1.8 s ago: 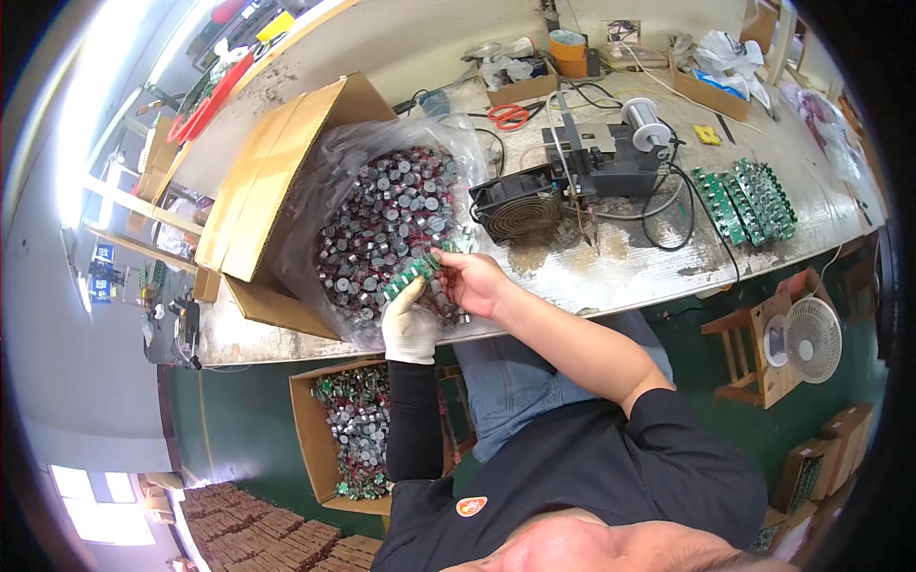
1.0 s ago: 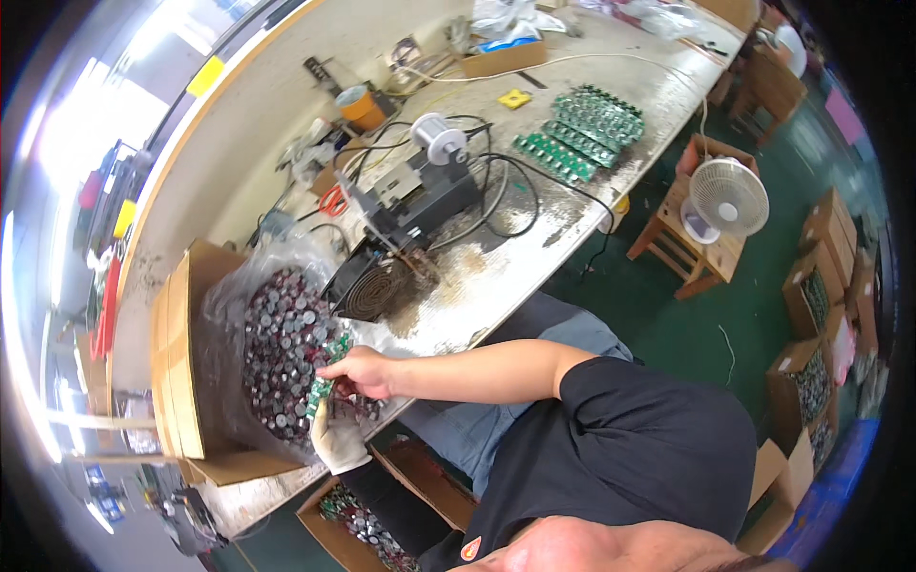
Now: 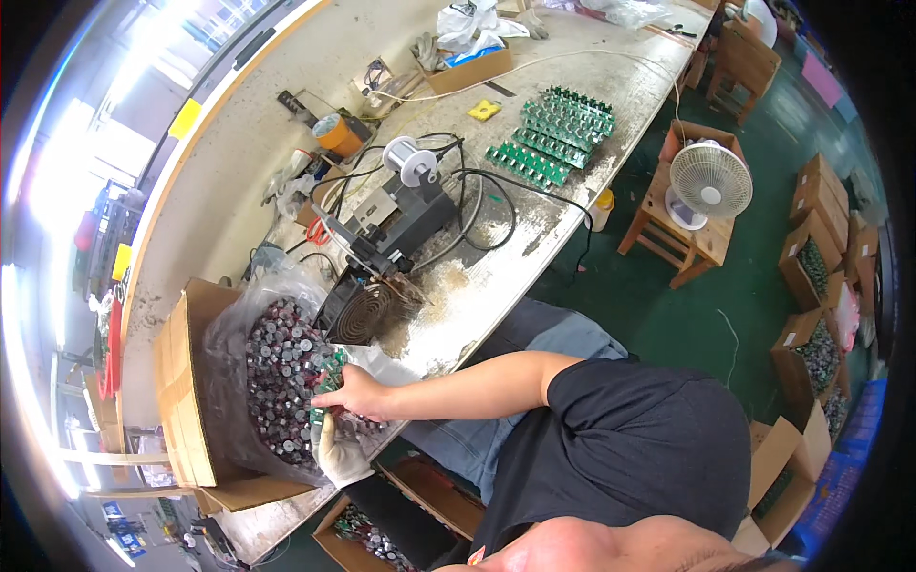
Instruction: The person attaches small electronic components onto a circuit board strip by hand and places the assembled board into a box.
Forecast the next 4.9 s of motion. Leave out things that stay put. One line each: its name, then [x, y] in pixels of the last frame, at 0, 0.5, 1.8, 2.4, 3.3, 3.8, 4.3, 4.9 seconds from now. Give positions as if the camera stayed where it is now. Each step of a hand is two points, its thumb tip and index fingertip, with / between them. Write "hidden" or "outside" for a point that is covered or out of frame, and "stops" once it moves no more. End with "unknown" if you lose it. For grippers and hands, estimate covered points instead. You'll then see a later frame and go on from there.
green circuit board strip with wired components: [328, 386] [341, 417] hidden hidden hidden hidden hidden hidden
green circuit board strip: [528, 164] [528, 164] [528, 164] [528, 164] [528, 164] [528, 164] [528, 164] [529, 133]
left hand: [322, 421]/[318, 407] [330, 443]/[317, 426] [348, 493]/[322, 498] [294, 425]/[283, 413] [340, 383]/[329, 390] [369, 409]/[365, 406] [384, 385]/[380, 388] [380, 397]/[377, 401]
right hand: [313, 402]/[318, 389] [338, 450]/[316, 396] [448, 425]/[395, 513] [609, 389]/[497, 470] [724, 338]/[588, 331] [485, 479]/[361, 467] [556, 190]/[561, 187] [538, 137]/[533, 117]

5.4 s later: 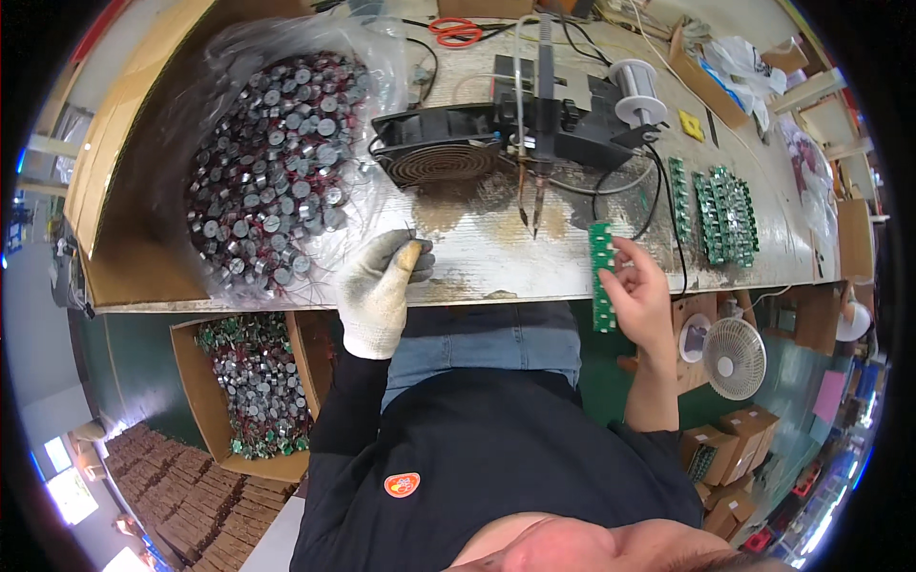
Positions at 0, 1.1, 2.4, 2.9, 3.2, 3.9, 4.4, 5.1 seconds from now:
green circuit board strip: [603, 275] [540, 293] [538, 293] [539, 288] [537, 287] [537, 296] [549, 286] [564, 275]
left hand: [411, 246]/[411, 234] [514, 258]/[515, 266] [515, 256]/[515, 261] [517, 252]/[515, 259] [516, 251]/[515, 258] [513, 253]/[513, 256] [518, 248]/[517, 257] [423, 277]/[403, 254]
right hand: [607, 277]/[613, 246] [543, 292]/[548, 266] [541, 290]/[548, 265] [541, 285]/[548, 260] [541, 286]/[548, 261] [541, 293]/[547, 268] unknown

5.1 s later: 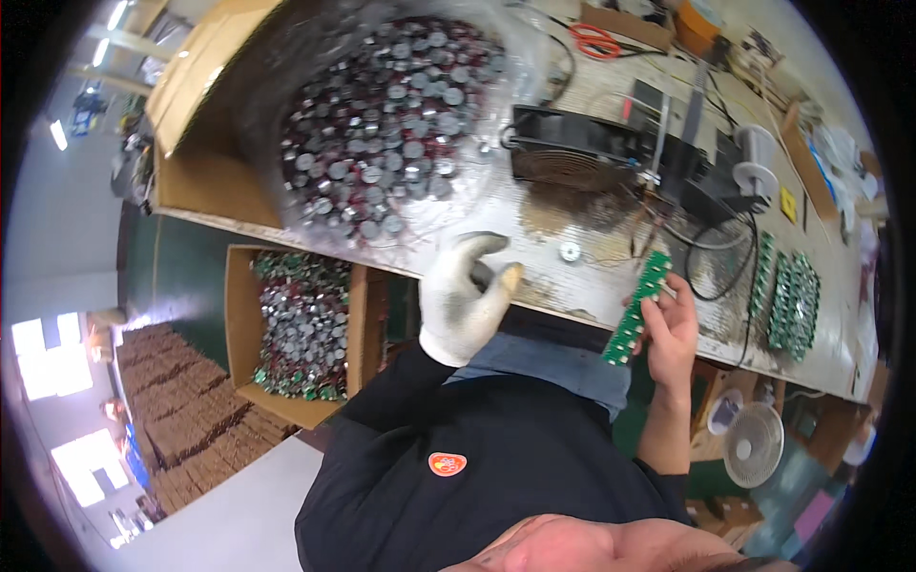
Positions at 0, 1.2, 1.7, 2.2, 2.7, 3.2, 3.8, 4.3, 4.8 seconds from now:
green circuit board strip: [638, 307] [639, 301] [636, 301] [627, 300] [615, 305] stops
left hand: [509, 270]/[495, 242] [379, 215]/[377, 206] [461, 209]/[466, 208] [558, 267]/[558, 259] [597, 287]/[597, 285] [602, 281]/[600, 284] stops
right hand: [643, 303]/[657, 275] [639, 303]/[655, 269] [634, 305]/[650, 271] [624, 310]/[639, 272] [614, 316]/[627, 274] stops

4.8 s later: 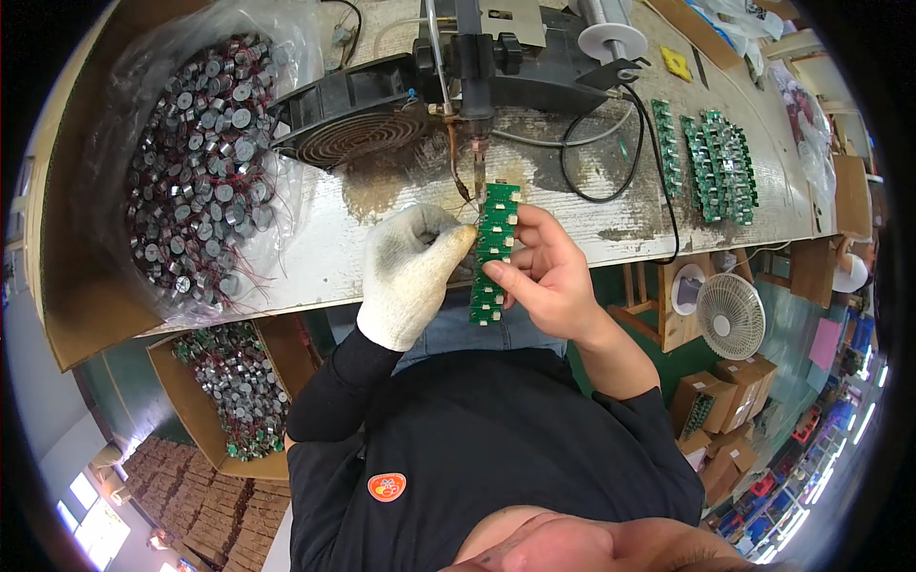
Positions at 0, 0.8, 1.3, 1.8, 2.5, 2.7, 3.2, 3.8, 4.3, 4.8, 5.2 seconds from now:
green circuit board strip: [495, 253] [515, 230] [513, 223] [510, 224] [495, 229] stops
left hand: [463, 230]/[463, 241] [330, 229]/[309, 213] [224, 180]/[214, 185] [213, 161]/[215, 157] [402, 233]/[399, 227] [439, 237]/[433, 236] [454, 232]/[458, 235] [456, 224]/[460, 228] [453, 232]/[459, 234] [453, 222]/[461, 230] [450, 220]/[459, 224]
right hand: [494, 269]/[498, 213] [515, 237]/[521, 189] [515, 230]/[522, 183] [511, 231]/[517, 186] [493, 264]/[507, 189] [492, 269]/[504, 196] stops

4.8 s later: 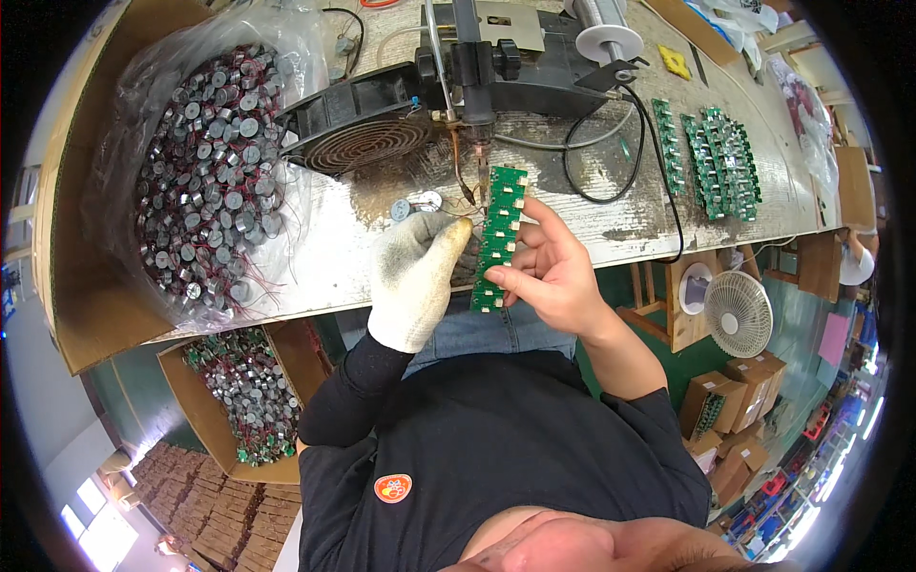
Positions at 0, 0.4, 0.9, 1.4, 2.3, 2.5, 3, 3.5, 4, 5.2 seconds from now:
green circuit board strip: [499, 237] [498, 235] [515, 220] [516, 214] [513, 214] [515, 218] [504, 220] stops
small round silver component with wires: hidden hidden hidden hidden [291, 205] [310, 205] hidden hidden hidden hidden
left hand: [460, 227]/[467, 234] [457, 224]/[466, 228] [314, 226]/[293, 216] [244, 196]/[234, 170] [287, 217]/[301, 215] [303, 216]/[313, 206] [426, 242]/[424, 242] [461, 232]/[462, 234] [464, 223]/[465, 224] [470, 225]/[469, 233]
right hand: [496, 275]/[507, 198] [494, 272]/[506, 198] [514, 250]/[530, 181] [512, 243]/[528, 178] [510, 243]/[523, 178] [512, 246]/[525, 181] [501, 259]/[521, 182] [504, 263]/[521, 182] [504, 252]/[521, 170] [504, 257]/[523, 174]

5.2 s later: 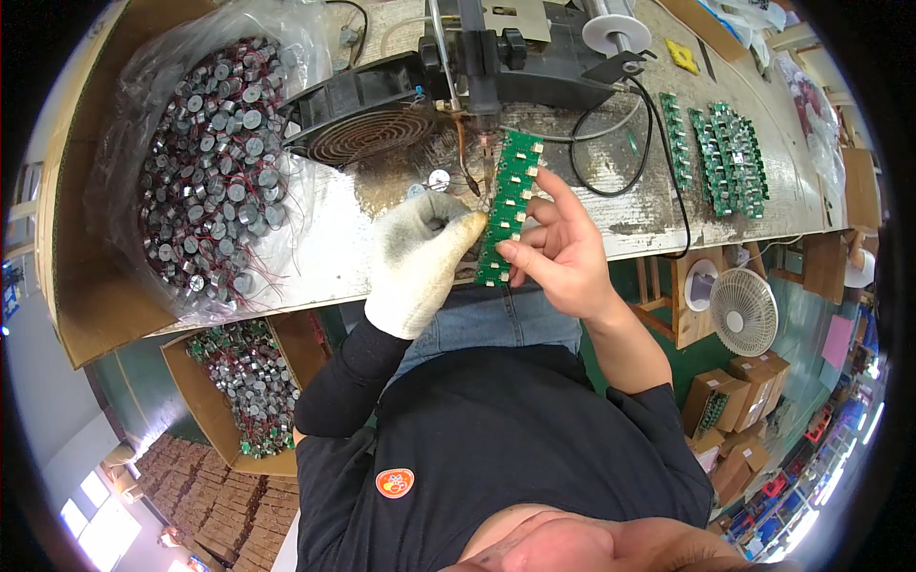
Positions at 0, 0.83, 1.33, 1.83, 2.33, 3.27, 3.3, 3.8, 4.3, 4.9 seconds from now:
green circuit board strip: [510, 207] [529, 200] [524, 196] [522, 190] [515, 192] stops
small round silver component with wires: [417, 192] [424, 188] [424, 188] [424, 188] [418, 188] [417, 188] [418, 188] [430, 179] stops
left hand: [475, 216]/[474, 224] [277, 241]/[266, 235] [246, 183]/[241, 169] [213, 215]/[220, 197] [392, 232]/[391, 220] [470, 222]/[470, 223] [470, 221]/[470, 221] [471, 222]/[469, 222] [474, 221]/[472, 220] [476, 218]/[477, 219]
right hand: [510, 249]/[529, 165] [518, 249]/[545, 160] [516, 238]/[542, 154] [514, 246]/[543, 152] [509, 250]/[538, 159] stops

